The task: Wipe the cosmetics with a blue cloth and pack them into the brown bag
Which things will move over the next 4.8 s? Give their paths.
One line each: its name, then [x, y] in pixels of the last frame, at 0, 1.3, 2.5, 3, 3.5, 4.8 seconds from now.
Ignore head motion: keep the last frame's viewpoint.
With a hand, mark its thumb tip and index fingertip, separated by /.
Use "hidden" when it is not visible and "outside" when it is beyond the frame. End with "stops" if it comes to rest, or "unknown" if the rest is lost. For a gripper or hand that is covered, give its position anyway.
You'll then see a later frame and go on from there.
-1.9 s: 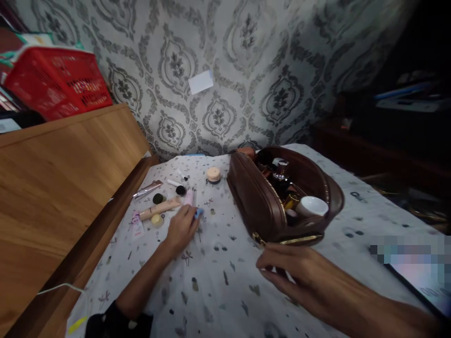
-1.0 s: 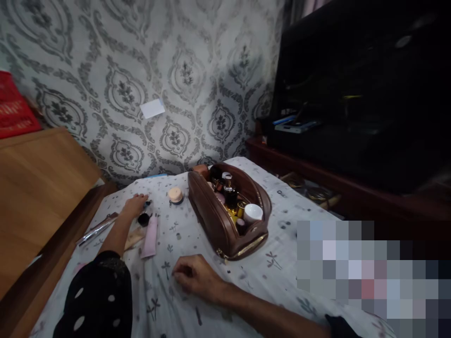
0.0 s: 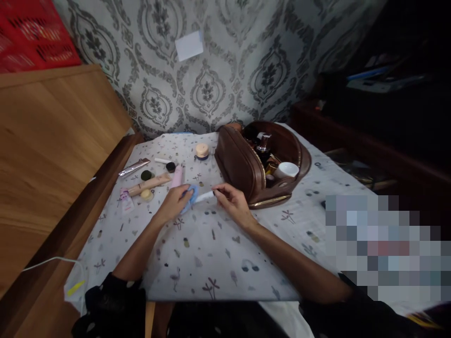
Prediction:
blue cloth: [190, 197] [187, 213] [181, 207] [182, 204] [187, 205] [188, 205]
slim white tube with black cap: [205, 196] [200, 206] [206, 194] [243, 166] [257, 120] hidden
left hand: [194, 190]/[192, 198] [199, 214]/[199, 213] [189, 191]/[185, 193] [189, 188]/[188, 190] [196, 190]/[194, 193] [198, 194]/[196, 199]
right hand: [213, 191]/[212, 191] [209, 196]/[210, 196] [220, 192]/[222, 196] [257, 171]/[251, 166] [263, 113]/[257, 109] [231, 155]/[225, 149]

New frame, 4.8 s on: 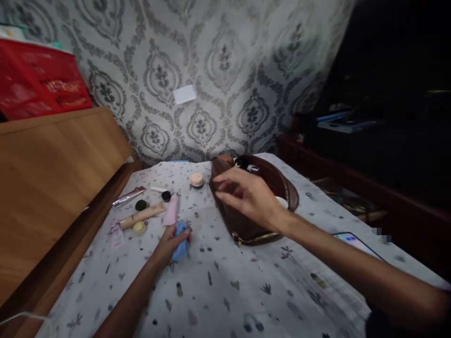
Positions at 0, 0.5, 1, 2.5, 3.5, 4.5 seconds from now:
blue cloth: [180, 242] [168, 210] [160, 188] [170, 234] [182, 234] hidden
white cosmetic stick: [159, 190] [161, 186] [164, 181] [187, 236] [186, 222] [196, 226]
left hand: [191, 229]/[189, 234] [159, 193]/[163, 188] [165, 188]/[164, 188] [176, 217]/[173, 232] [182, 222]/[191, 219] unknown
right hand: [219, 192]/[214, 186] [193, 218]/[195, 236] [203, 216]/[196, 214] [195, 227]/[197, 247] [186, 236]/[191, 243] [188, 235]/[190, 234]

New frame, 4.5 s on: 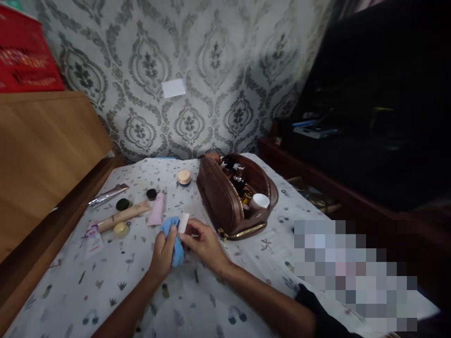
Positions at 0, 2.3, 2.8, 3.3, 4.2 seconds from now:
blue cloth: hidden hidden [160, 227] [123, 201] [187, 176]
white cosmetic stick: [184, 223] [253, 183] stops
right hand: [177, 233]/[178, 231] [155, 230]/[157, 230] [164, 215]/[162, 222] [170, 207]/[170, 215] [172, 206]/[172, 212]

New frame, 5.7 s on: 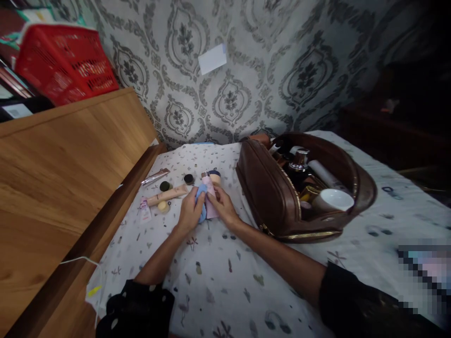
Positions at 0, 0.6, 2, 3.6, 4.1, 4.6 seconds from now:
blue cloth: [202, 202] [203, 219] [200, 214] hidden [196, 213] hidden
large pink tube: [210, 198] [219, 240] [220, 223] [229, 217] [225, 209] [270, 209]
left hand: [204, 192]/[206, 194] [207, 203]/[201, 215] [197, 196]/[201, 210] unknown
right hand: [206, 192]/[205, 188] [208, 232]/[211, 233] [223, 215]/[224, 213] [224, 225]/[236, 216] [241, 212]/[241, 211] [261, 224]/[276, 209]

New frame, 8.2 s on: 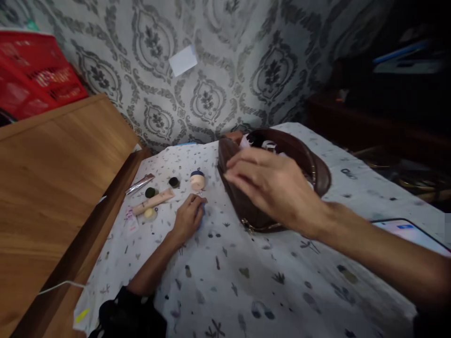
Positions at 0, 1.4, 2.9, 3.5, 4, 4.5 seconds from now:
blue cloth: [202, 214] [187, 207] [133, 208] [188, 206] [201, 176] [201, 184]
dark green round jar: [150, 192] [185, 211] [211, 216] [211, 215] [210, 216] [215, 218]
small pink and white tube: [131, 221] [131, 221] [139, 223] [187, 221] stops
left hand: [200, 205]/[206, 203] [191, 206]/[193, 204] [144, 202]/[134, 200] [189, 205]/[187, 198] [204, 180]/[200, 170] [208, 179]/[205, 172]
right hand: [227, 172]/[228, 180] [204, 223]/[204, 208] [208, 227]/[205, 211] [207, 225]/[205, 206] [203, 228]/[204, 206] [208, 214]/[214, 190]

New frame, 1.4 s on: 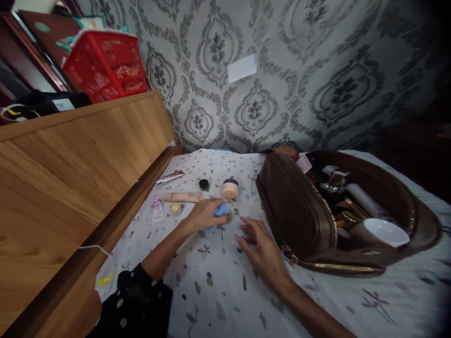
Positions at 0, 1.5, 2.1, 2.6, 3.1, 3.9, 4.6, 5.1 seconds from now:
blue cloth: [221, 212] [165, 197] [219, 211] [241, 185] [240, 194] [254, 220] [241, 235] [237, 248]
peach powder jar with navy lid: [230, 189] [230, 189] [230, 189] [232, 191] [235, 193] [241, 227] [236, 232] [235, 237]
dark green round jar: [228, 217] [283, 238] [278, 237] [278, 238] [297, 246] hidden hidden hidden
small pink and white tube: [158, 210] [167, 214] [216, 227] [215, 227] [215, 227] hidden hidden hidden
left hand: [226, 213]/[227, 211] [176, 195]/[166, 190] [222, 211]/[220, 203] [244, 190]/[240, 178] [249, 190]/[246, 182] [271, 209]/[259, 213] [254, 245]/[252, 220] [255, 257]/[256, 227]
right hand: [239, 235]/[239, 219] [240, 240]/[240, 222] [238, 238]/[239, 218] [234, 240]/[239, 217] [244, 227]/[255, 204] [246, 240]/[248, 212] [239, 254]/[248, 229] [236, 260]/[243, 232]

